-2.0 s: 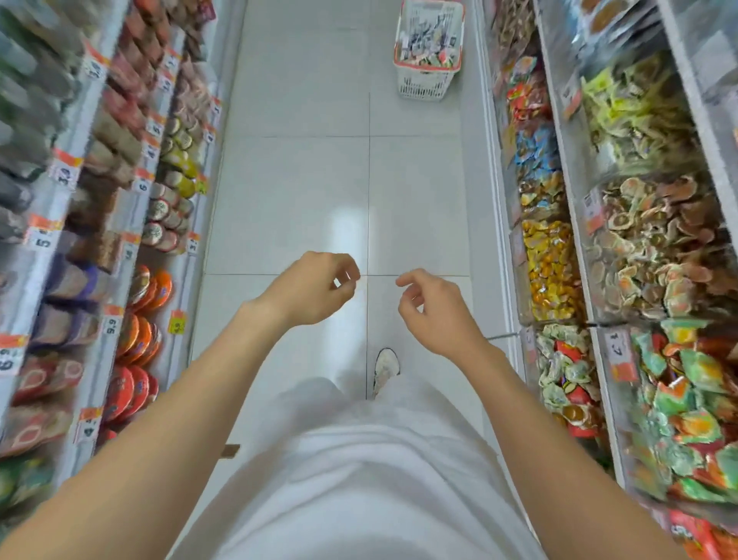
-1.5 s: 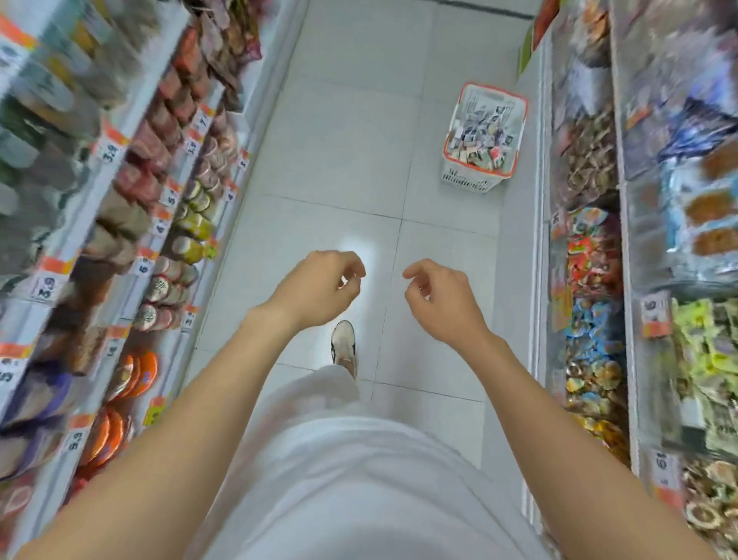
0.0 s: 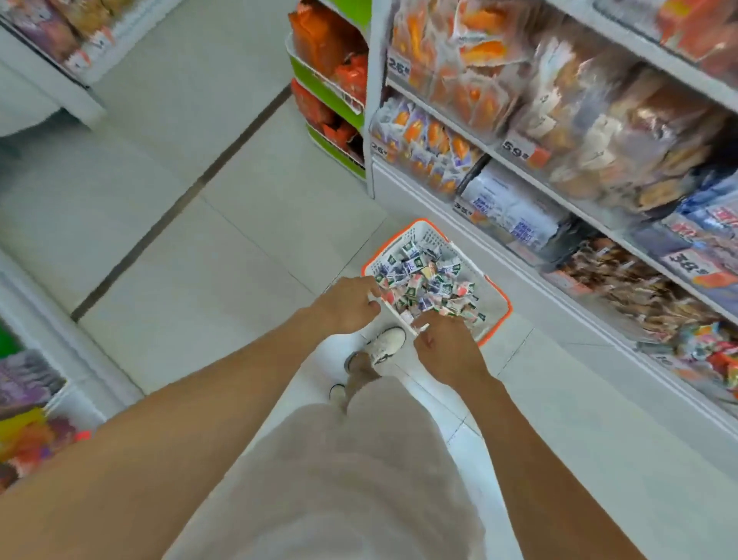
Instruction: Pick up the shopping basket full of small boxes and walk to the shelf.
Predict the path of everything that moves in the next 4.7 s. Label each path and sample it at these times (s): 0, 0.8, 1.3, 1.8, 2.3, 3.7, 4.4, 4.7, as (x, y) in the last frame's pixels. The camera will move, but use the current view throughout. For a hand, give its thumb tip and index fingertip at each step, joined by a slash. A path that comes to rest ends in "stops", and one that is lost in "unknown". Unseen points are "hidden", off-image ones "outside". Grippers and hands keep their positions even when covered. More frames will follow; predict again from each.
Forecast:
white shopping basket with orange handles: (436, 286) (436, 286) (438, 287) (431, 288) (442, 287) outside outside outside
left hand: (373, 303)/(377, 298) (392, 265)/(391, 247) (414, 247)/(410, 246) (448, 300)/(448, 300) (436, 265)/(440, 274) outside outside outside
right hand: (423, 337)/(414, 328) (412, 285)/(413, 286) (431, 294)/(432, 296) (465, 342)/(469, 348) (454, 300)/(456, 295) outside outside outside

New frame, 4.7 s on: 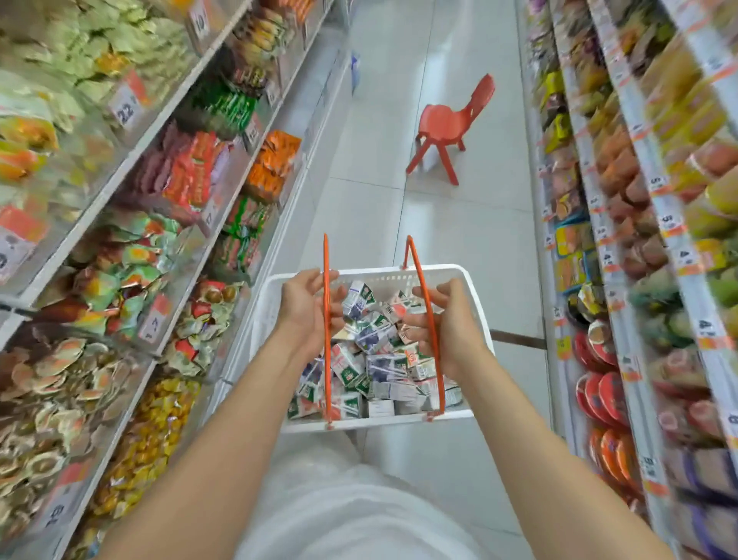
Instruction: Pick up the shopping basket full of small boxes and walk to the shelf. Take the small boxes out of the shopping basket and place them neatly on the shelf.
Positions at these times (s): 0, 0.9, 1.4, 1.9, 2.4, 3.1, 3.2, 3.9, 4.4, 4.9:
white shopping basket with orange handles: (375, 349) (396, 84) (383, 71) (373, 130) (369, 145) stops
left hand: (322, 276)/(341, 278) (373, 18)/(378, 23) (369, 35)/(371, 34) (375, 105)/(368, 106) (370, 126)/(353, 128) outside outside outside (350, 74)/(351, 75) (363, 111)/(357, 115)
right hand: (437, 292)/(410, 298) (417, 5)/(412, 17) (389, 8)/(387, 14) (381, 80)/(376, 87) (382, 95)/(372, 90) outside outside outside (356, 63)/(350, 68) (370, 113)/(367, 115)

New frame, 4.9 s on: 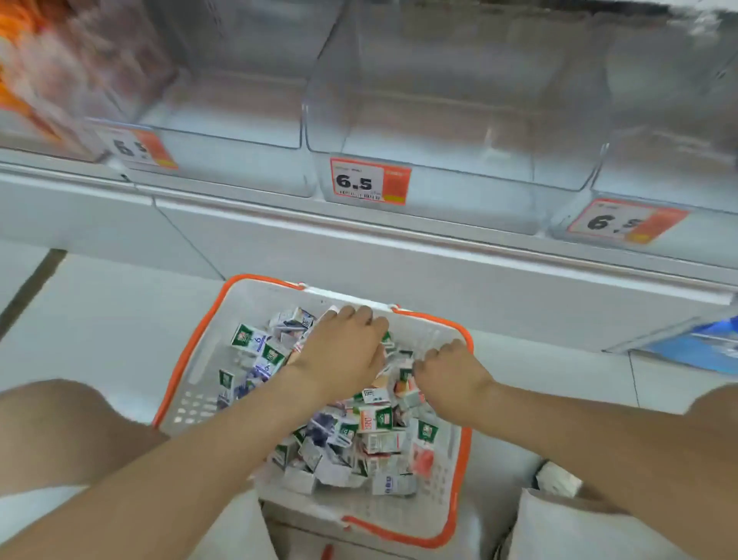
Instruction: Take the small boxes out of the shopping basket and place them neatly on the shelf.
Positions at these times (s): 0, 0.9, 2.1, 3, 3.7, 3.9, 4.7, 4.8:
white shopping basket with orange handles: (323, 410) (326, 404) (372, 394) stops
pink peach juice carton: (388, 344) (388, 344) (388, 344) (402, 319) (413, 274) (392, 289) (335, 250) (341, 253)
purple grape juice carton: (328, 324) (328, 324) (328, 324) (358, 313) (338, 227) (335, 279) (299, 209) (314, 205)
left hand: (381, 346)/(377, 330) (350, 405)/(371, 344) (355, 343)/(363, 330) (347, 306)/(341, 317) (341, 233)/(321, 215) (337, 280)/(327, 283) (336, 242)/(340, 214) (338, 247)/(349, 214)
right hand: (439, 385)/(433, 378) (453, 409)/(477, 381) (459, 345)/(445, 345) (404, 326)/(404, 306) (393, 268)/(400, 258) (372, 275)/(381, 259) (346, 180)/(349, 238) (350, 177)/(337, 210)

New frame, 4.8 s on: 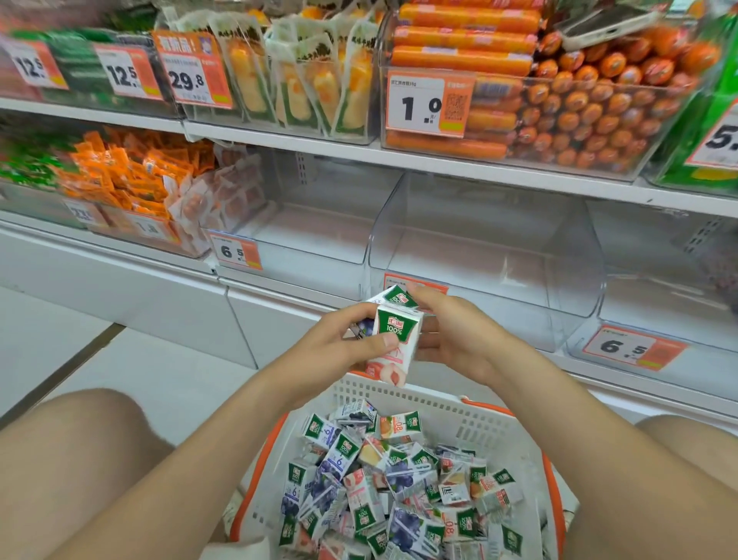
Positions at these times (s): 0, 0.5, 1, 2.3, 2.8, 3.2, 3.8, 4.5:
pink peach juice carton: (393, 344) (261, 221) (227, 218) hidden hidden hidden hidden (220, 241)
purple grape juice carton: (386, 304) (336, 239) (264, 212) (677, 269) (624, 313) (631, 339) stops
clear plastic shelf bin: (487, 263) (487, 263) (487, 263) (487, 263) (487, 263) (470, 257) (473, 270) (492, 271)
clear plastic shelf bin: (669, 306) (669, 306) (669, 306) (669, 306) (669, 306) (737, 308) outside (690, 321)
left hand: (392, 338)/(402, 315) (272, 224)/(269, 193) (208, 226)/(245, 207) (530, 325)/(540, 298) (489, 315)/(512, 288) (458, 308)/(508, 293) (460, 329)/(516, 316) (311, 256)/(328, 224)
right hand: (405, 288)/(390, 312) (354, 220)/(343, 199) (282, 204)/(270, 189) (680, 286)/(680, 249) (628, 326)/(600, 293) (663, 349)/(666, 322) (670, 379)/(676, 367) (410, 285)/(400, 272)

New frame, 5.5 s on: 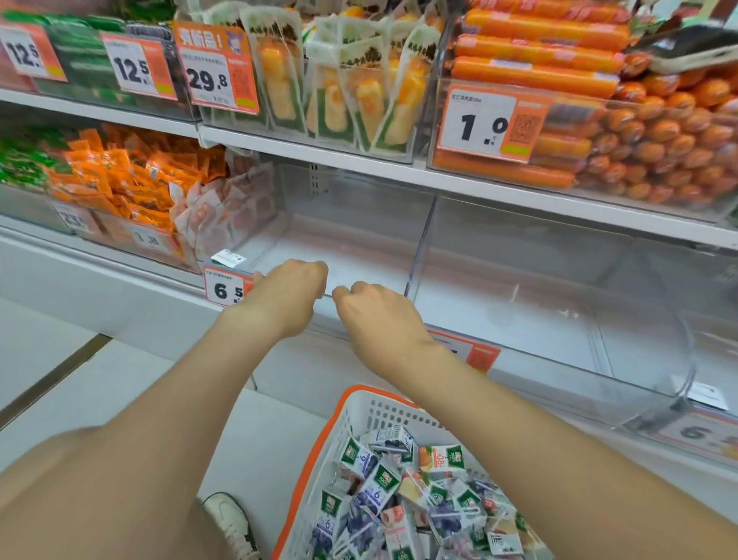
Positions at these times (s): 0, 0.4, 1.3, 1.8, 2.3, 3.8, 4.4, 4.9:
purple grape juice carton: (454, 513) (454, 513) (454, 513) (454, 513) (469, 523) (393, 318) (426, 314) (657, 365)
orange juice carton: (503, 536) (503, 536) (503, 536) (503, 536) (497, 533) (432, 300) (449, 319) (430, 321)
left hand: (286, 299)/(314, 295) (437, 290)/(414, 270) (447, 351)/(451, 337) (404, 503)/(426, 474) (445, 535)/(476, 497) (415, 309)/(403, 294) (430, 301)/(417, 280) (654, 348)/(654, 317)
right hand: (370, 315)/(346, 291) (513, 360)/(494, 329) (492, 445)/(481, 432) (542, 529)/(510, 508) (537, 542)/(502, 519) (425, 304)/(429, 303) (450, 303)/(447, 328) (675, 330)/(648, 338)

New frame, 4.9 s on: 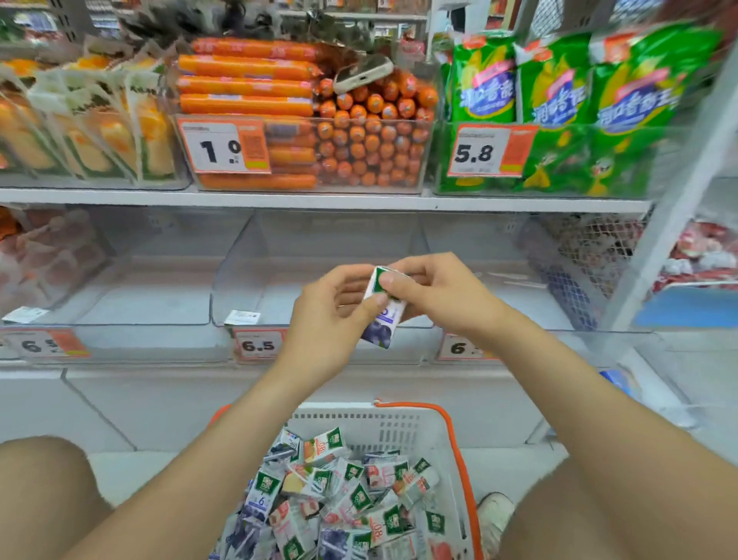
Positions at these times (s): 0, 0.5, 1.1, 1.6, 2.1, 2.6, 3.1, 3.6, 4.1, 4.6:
purple grape juice carton: (384, 307) (500, 311) (488, 325) (488, 325) (488, 325) (488, 325) (488, 325) (488, 325) (488, 325) hidden
purple grape juice carton: (344, 544) (344, 544) (344, 544) (344, 544) (347, 530) (309, 439) (263, 341) (220, 345) (278, 322) (457, 289)
orange juice carton: (385, 522) (385, 522) (385, 522) (385, 522) (378, 518) (361, 425) (324, 283) (269, 318) (276, 322) (284, 326)
left hand: (379, 295)/(378, 272) (435, 348)/(446, 325) (386, 385)/(392, 381) (339, 515)/(349, 510) (344, 546)/(345, 513) (313, 426)/(312, 435) (278, 331)/(266, 318) (222, 328)/(227, 318) (264, 310)/(287, 312) (426, 318)/(425, 306)
right hand: (386, 278)/(377, 289) (492, 314)/(484, 303) (426, 367)/(418, 387) (412, 489)/(396, 493) (399, 530)/(393, 498) (360, 404)/(357, 388) (334, 282)/(330, 256) (271, 313)/(269, 314) (278, 299)/(269, 292) (467, 266)/(460, 260)

